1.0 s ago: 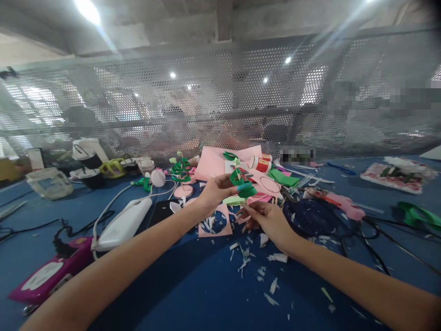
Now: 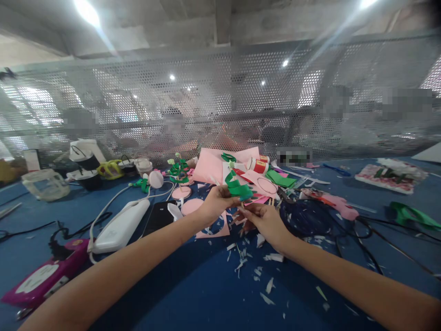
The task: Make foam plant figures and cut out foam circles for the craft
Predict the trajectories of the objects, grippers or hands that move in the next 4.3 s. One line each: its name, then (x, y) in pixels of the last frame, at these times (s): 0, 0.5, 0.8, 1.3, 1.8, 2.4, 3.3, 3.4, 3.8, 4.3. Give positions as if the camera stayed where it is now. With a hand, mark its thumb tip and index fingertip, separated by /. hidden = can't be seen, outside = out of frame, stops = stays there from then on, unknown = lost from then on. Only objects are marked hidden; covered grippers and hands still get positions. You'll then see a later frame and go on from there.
left hand: (247, 200)/(244, 194) (247, 199)/(240, 191) (248, 199)/(241, 188) (250, 199)/(240, 191) (251, 199)/(242, 184) (234, 197)/(246, 182) (246, 195)/(236, 179) (247, 193)/(237, 179) (242, 190)/(232, 175) (242, 191)/(233, 170)
right hand: (239, 210)/(237, 214) (239, 208)/(236, 211) (239, 207)/(236, 212) (236, 211)/(233, 214) (238, 211)/(235, 214) (237, 217)/(235, 225) (239, 211)/(236, 214) stops

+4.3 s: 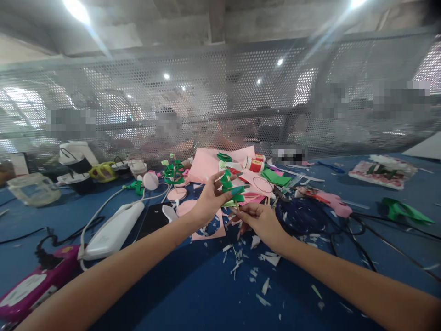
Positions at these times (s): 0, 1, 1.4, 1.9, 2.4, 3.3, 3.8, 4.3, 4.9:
left hand: (236, 192)/(227, 171) (235, 191)/(221, 165) (241, 198)/(223, 167) (240, 192)/(235, 183) (242, 194)/(239, 184) (246, 201)/(240, 191) (241, 201)/(234, 188) (243, 208)/(239, 188) (233, 199)/(232, 190)

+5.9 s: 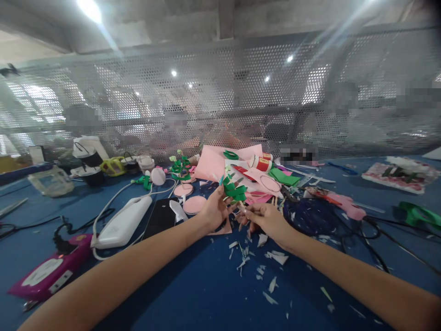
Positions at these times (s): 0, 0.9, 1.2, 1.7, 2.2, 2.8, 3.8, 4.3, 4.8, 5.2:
green foam plant sprig: (234, 190) (234, 191) (235, 189) (237, 190) (240, 192) (241, 190) (246, 184) (241, 187) (239, 187) (232, 189)
left hand: (227, 183)/(230, 180) (231, 182)/(227, 184) (232, 183)/(229, 179) (236, 186)/(239, 175) (241, 193)/(241, 173) (242, 189)/(240, 174) (249, 193)/(245, 178) (250, 194)/(243, 185) (249, 198)/(243, 177) (237, 199)/(246, 172)
right hand: (239, 211)/(242, 218) (239, 211)/(241, 220) (239, 212)/(241, 221) (240, 213)/(243, 223) (239, 213)/(243, 222) (241, 211)/(241, 219) (244, 203)/(243, 211) (240, 207)/(243, 214) (239, 214)/(241, 217) (239, 218)/(240, 223)

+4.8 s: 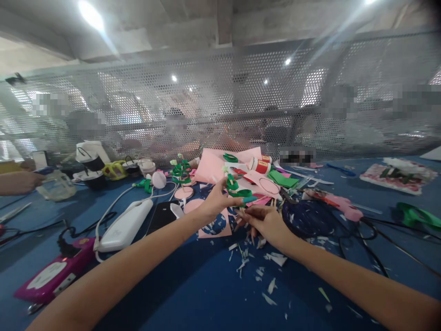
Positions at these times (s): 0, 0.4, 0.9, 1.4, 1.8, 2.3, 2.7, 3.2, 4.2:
green foam plant sprig: (238, 190) (231, 192) (232, 193) (235, 193) (235, 193) (237, 189) (241, 186) (241, 187) (218, 172)
left hand: (248, 201)/(241, 180) (236, 202)/(244, 175) (239, 201)/(243, 186) (246, 196)/(242, 182) (246, 195)/(242, 185) (247, 206)/(245, 188) (253, 211)/(247, 196) (253, 207)/(243, 196) (222, 189)/(213, 175)
right hand: (238, 216)/(240, 219) (238, 220)/(239, 226) (240, 215)/(239, 223) (238, 216)/(237, 221) (239, 216)/(238, 220) (241, 211)/(237, 215) (243, 210)/(240, 211) (242, 211)/(240, 211) (248, 205)/(253, 198)

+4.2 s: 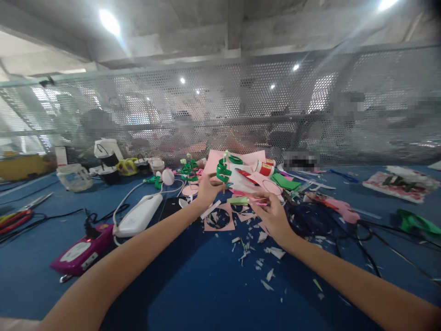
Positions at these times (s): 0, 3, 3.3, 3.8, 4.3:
green foam plant sprig: (224, 171) hidden (211, 184) stops
pink hot glue gun: (340, 208) (283, 186) (276, 193) (281, 195) (280, 195)
right hand: (250, 201)/(256, 195) (272, 196)/(291, 173) (265, 205)/(295, 173) (270, 203)/(305, 173) (271, 203)/(301, 173)

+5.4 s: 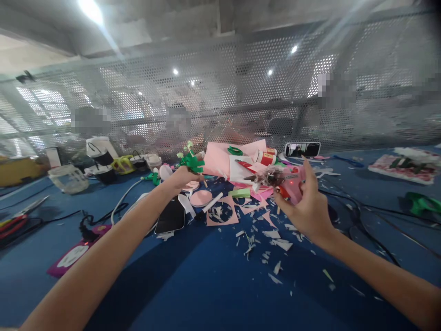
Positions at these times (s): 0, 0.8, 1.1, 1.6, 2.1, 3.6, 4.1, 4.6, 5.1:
green foam plant sprig: hidden (208, 175) (202, 173) (216, 176) (221, 173) (223, 185) stops
pink hot glue gun: (285, 181) (286, 179) (288, 178) (294, 174) (297, 171) (273, 191) stops
pink foam circle: (201, 198) (211, 199) (214, 199) (229, 203) (234, 196) (248, 216) stops
right hand: (277, 192)/(304, 158) (278, 189)/(303, 159) (280, 187)/(304, 158) (285, 181)/(310, 156) (288, 179)/(314, 156) (284, 197)/(276, 166) (286, 197)/(273, 167) stops

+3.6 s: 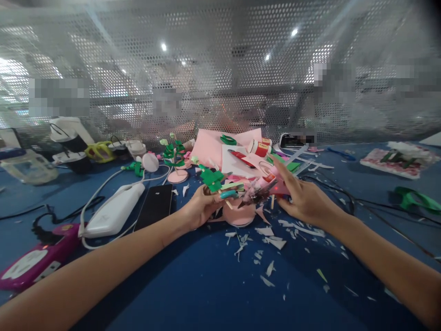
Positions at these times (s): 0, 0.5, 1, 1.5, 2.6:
left hand: (226, 197)/(225, 180) (225, 194)/(223, 182) (224, 193)/(225, 179) (223, 193)/(223, 179) (221, 193)/(223, 172)

